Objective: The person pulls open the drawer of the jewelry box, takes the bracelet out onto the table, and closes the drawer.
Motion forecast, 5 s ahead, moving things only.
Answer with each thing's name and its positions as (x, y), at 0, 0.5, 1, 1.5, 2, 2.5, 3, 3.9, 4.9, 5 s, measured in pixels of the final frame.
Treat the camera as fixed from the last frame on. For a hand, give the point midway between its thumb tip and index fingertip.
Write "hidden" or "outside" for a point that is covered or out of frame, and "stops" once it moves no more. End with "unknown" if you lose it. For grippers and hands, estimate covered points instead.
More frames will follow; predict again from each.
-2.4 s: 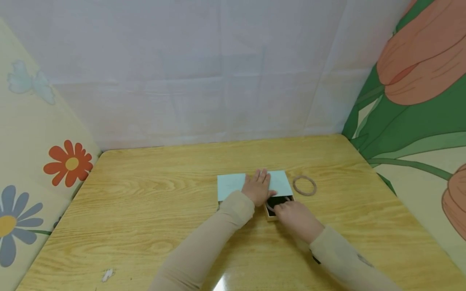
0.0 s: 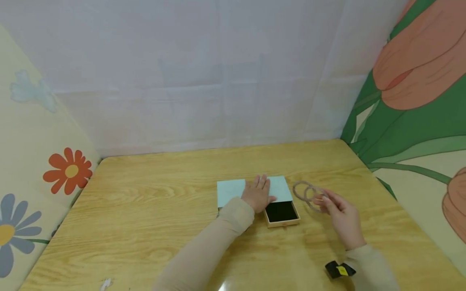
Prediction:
pale pink bangle bracelet: (316, 199) (327, 199) (331, 200) (331, 198) (331, 194) (330, 191) (329, 190) stops
right hand: (327, 194) (338, 192) (342, 193) (340, 191) (340, 190) (342, 186) (343, 189) (341, 189) (340, 192) (339, 192)

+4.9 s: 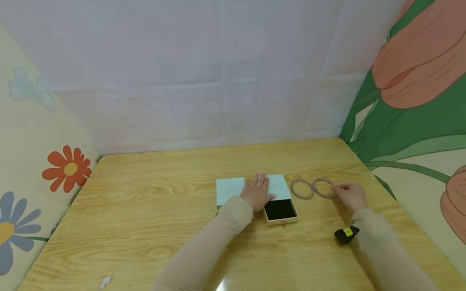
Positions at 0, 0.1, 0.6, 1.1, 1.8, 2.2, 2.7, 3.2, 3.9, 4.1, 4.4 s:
right hand: (338, 190) (337, 191) (332, 194) (326, 200) (311, 212) (300, 222) (293, 233) (284, 232) stops

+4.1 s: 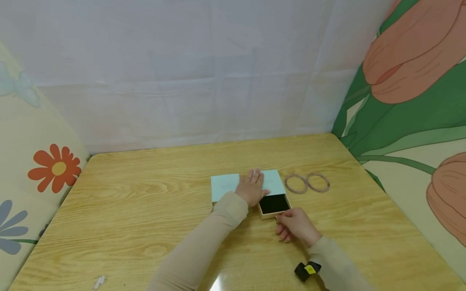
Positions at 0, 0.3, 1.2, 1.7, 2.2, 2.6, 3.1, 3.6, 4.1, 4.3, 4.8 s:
right hand: (278, 225) (278, 225) (277, 222) (276, 220) (276, 218) (276, 216) (275, 213) (274, 211) (273, 209) stops

